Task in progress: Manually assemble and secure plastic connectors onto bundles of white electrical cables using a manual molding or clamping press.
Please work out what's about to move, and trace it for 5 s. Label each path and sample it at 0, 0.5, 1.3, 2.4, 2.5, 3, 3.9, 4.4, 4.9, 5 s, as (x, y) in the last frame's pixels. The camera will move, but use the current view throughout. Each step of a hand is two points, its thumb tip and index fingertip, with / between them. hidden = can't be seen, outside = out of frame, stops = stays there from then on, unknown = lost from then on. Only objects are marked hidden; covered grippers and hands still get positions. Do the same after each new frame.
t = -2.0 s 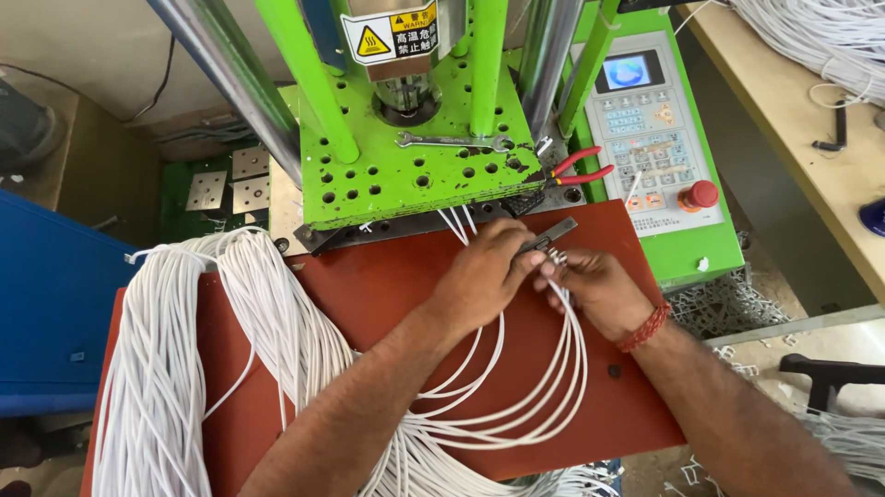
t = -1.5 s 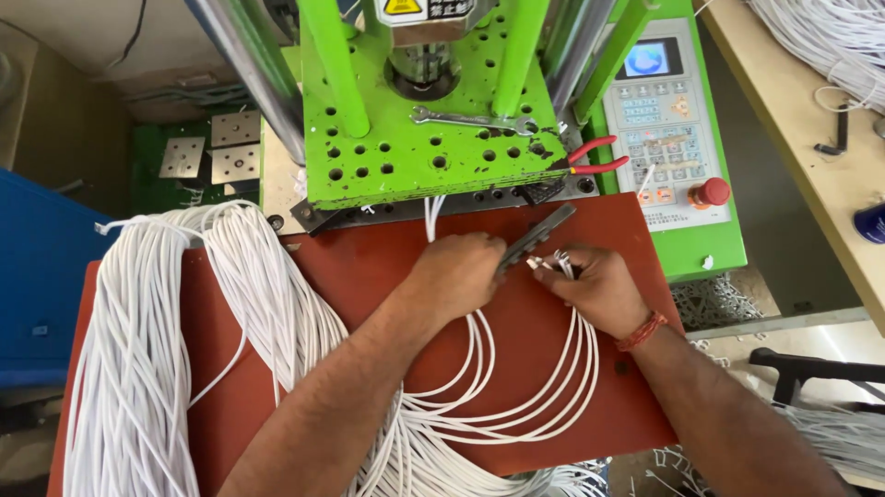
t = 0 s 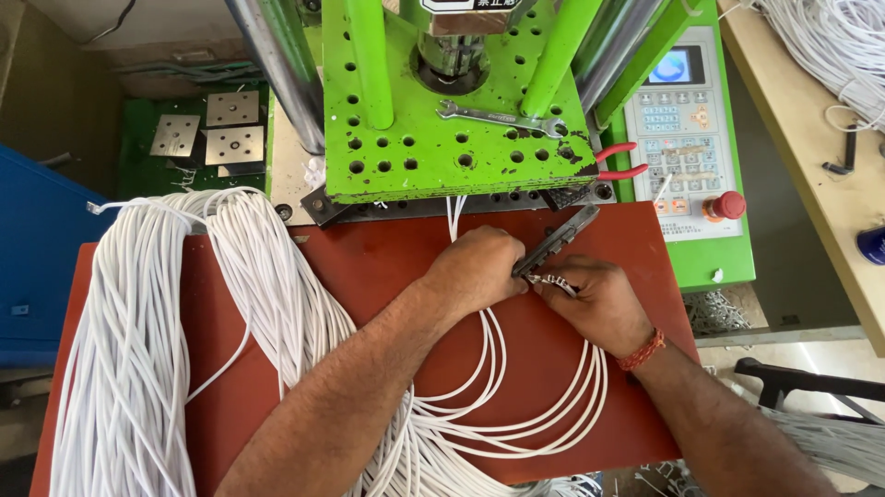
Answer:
dark metal jig bar: (553, 243) (552, 241) (550, 242) (548, 243) (548, 242) (549, 241) (543, 248) (548, 270) stops
small bunch of white cables: (586, 387) (585, 380) (584, 378) (586, 368) (587, 367) (591, 363) (572, 321) (554, 285) (560, 282) (564, 293)
left hand: (520, 293)/(511, 275) (515, 289)/(507, 271) (517, 292)/(506, 275) (517, 293)/(507, 273) (516, 292)/(507, 273) (516, 291)/(506, 275) (519, 309)/(508, 273) (521, 332)/(515, 296) (527, 329)/(520, 292) (524, 326)/(519, 293)
right hand: (542, 288)/(539, 276) (543, 280)/(543, 279) (544, 275)/(552, 271) (564, 267)/(567, 255) (566, 266)/(566, 254) (568, 263)/(566, 253) (569, 278)/(568, 253) (568, 274)/(571, 260) (581, 271)/(584, 254) (588, 267)/(592, 252)

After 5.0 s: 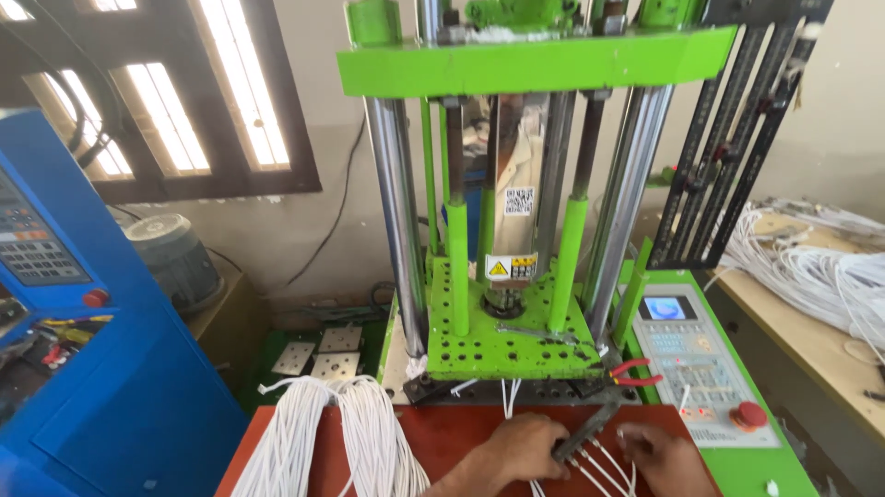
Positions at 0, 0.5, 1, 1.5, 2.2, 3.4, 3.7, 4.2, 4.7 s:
dark metal jig bar: (585, 432) (583, 401) (582, 398) (583, 394) (536, 411) stops
small bunch of white cables: (608, 474) (621, 482) (621, 480) (621, 474) (572, 472) stops
small bunch of white cables: (510, 398) (510, 398) (510, 398) (510, 398) (534, 491) stops
left hand: (564, 480)/(558, 450) (560, 456)/(558, 433) (561, 454)/(559, 432) (570, 447)/(566, 415) (514, 378)/(503, 354) (507, 389)/(505, 381) (508, 387)/(504, 376) stops
right hand: (624, 443)/(626, 429) (621, 427)/(619, 413) (619, 423)/(614, 411) (612, 418)/(615, 405) (631, 416)/(630, 406) (682, 414)/(704, 400) (546, 340)/(539, 319) (523, 295)/(515, 288) (641, 402)/(659, 403)

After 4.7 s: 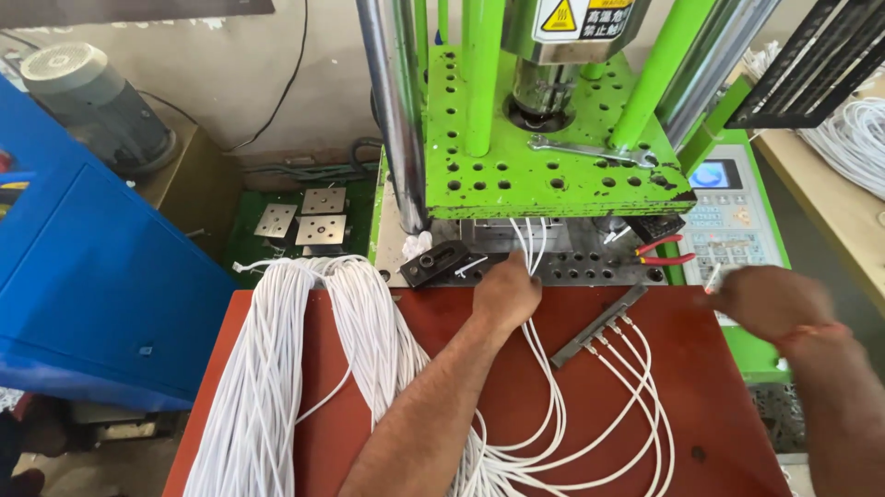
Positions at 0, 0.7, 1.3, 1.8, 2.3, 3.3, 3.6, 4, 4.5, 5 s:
dark metal jig bar: (599, 326) (599, 326) (599, 326) (603, 358) (601, 350) hidden hidden hidden hidden hidden
small bunch of white cables: (650, 403) (650, 403) (650, 403) (668, 451) (672, 460) (543, 356) (542, 346) (536, 347) stops
left hand: (533, 281)/(518, 268) (572, 280)/(560, 281) (424, 470)/(440, 459) outside/(474, 473) (632, 371)/(640, 390) (535, 240)/(544, 254) (507, 231)/(491, 253) (501, 233)/(493, 211) (519, 235)/(517, 210) (509, 226)/(505, 212)
right hand: (685, 294)/(701, 294) (576, 208)/(575, 199) (596, 325)/(582, 298) (601, 334)/(596, 319) (589, 308)/(592, 294) (537, 197)/(538, 189) (548, 214)/(548, 200) (540, 234)/(546, 234) (533, 234)/(533, 222) (535, 241)/(531, 228)

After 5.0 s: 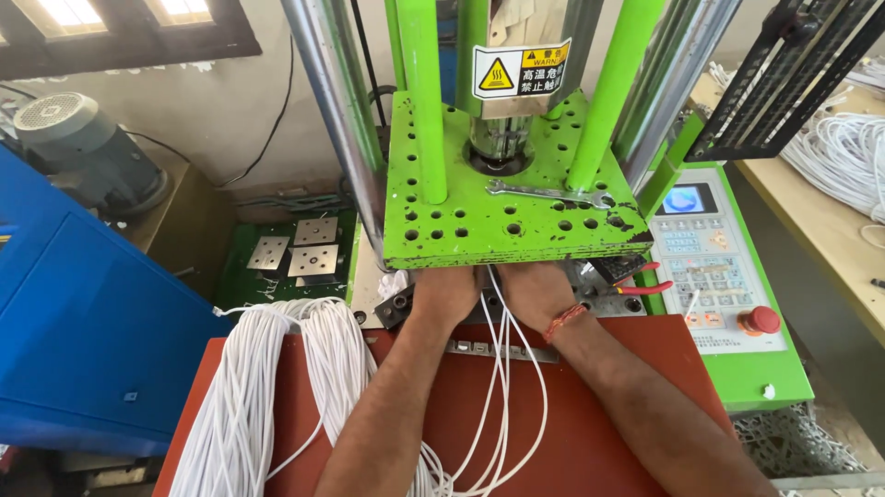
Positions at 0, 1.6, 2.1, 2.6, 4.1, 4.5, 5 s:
small bunch of white cables: (510, 380) (533, 390) stops

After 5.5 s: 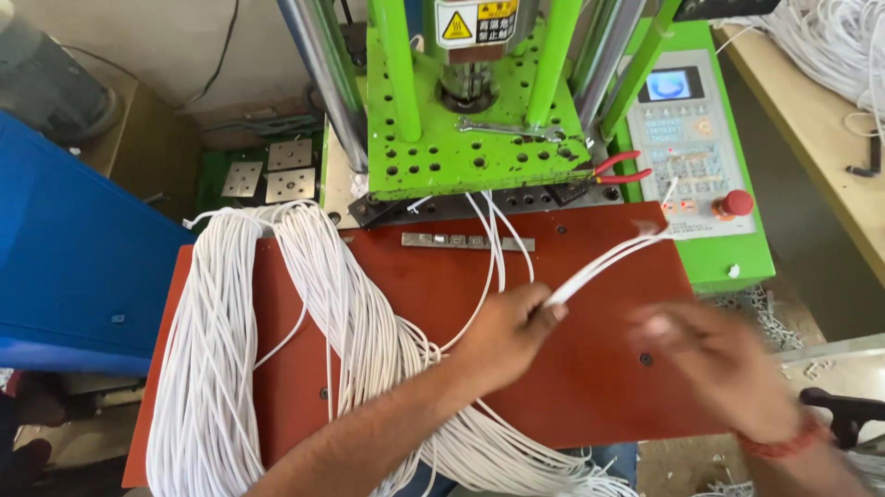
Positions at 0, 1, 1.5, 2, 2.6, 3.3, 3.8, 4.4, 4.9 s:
dark metal jig bar: (467, 242) (523, 233) (485, 222) (484, 203) (488, 228) (591, 215) (573, 222) stops
small bunch of white cables: (553, 304) (622, 342) (623, 342) (625, 347) (626, 347) (619, 357) (625, 359) (621, 352) (621, 351)
left hand: (565, 317)/(557, 327) (468, 259)/(453, 255) (428, 242)/(424, 236) (435, 231)/(434, 212) (433, 241)/(428, 233) (518, 252)/(528, 237) (533, 264)/(520, 252) stops
right hand: (656, 324)/(641, 320) (612, 231)/(597, 234) (602, 246)/(591, 252) (599, 250)/(591, 260) (598, 251)/(590, 264) (594, 254)/(590, 260) (583, 252)/(586, 243) (573, 245)/(578, 238) (569, 245)/(577, 242)

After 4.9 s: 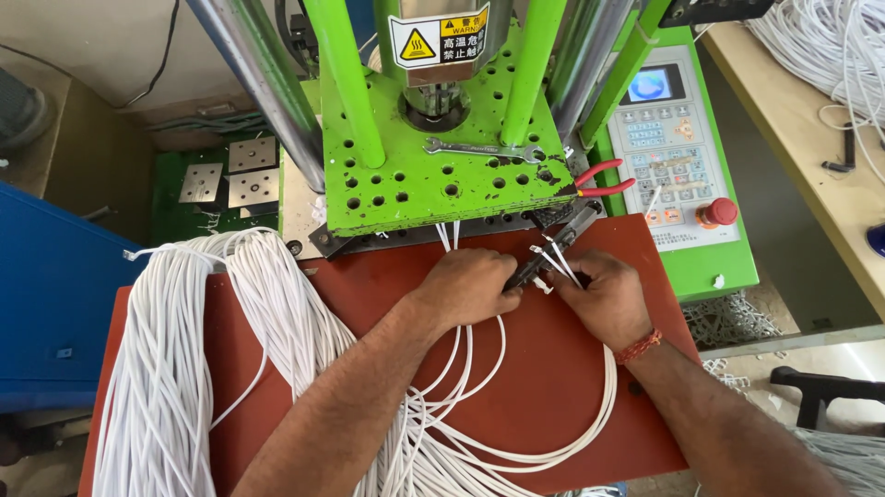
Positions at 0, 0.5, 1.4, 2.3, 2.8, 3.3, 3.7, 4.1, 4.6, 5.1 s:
small bunch of white cables: (473, 345) (473, 345) (473, 345) (473, 345) (473, 345) (473, 345) (477, 340) (456, 351) stops
small bunch of white cables: (607, 389) (607, 379) (614, 381) (613, 379) (614, 379) (618, 375) stops
left hand: (513, 297)/(496, 287) (507, 298)/(494, 284) (504, 294)/(490, 288) (502, 298)/(514, 262) (504, 298)/(525, 255) (509, 292)/(522, 249) (459, 221)/(451, 200) (462, 218)/(454, 226) (463, 223)/(456, 220) (460, 213)/(460, 228)
right hand: (550, 276)/(559, 271) (586, 249)/(576, 247) (573, 268)/(578, 265) (581, 254)/(583, 246) (576, 257)/(578, 248) (580, 250)/(581, 235) (604, 246)/(602, 236) stops

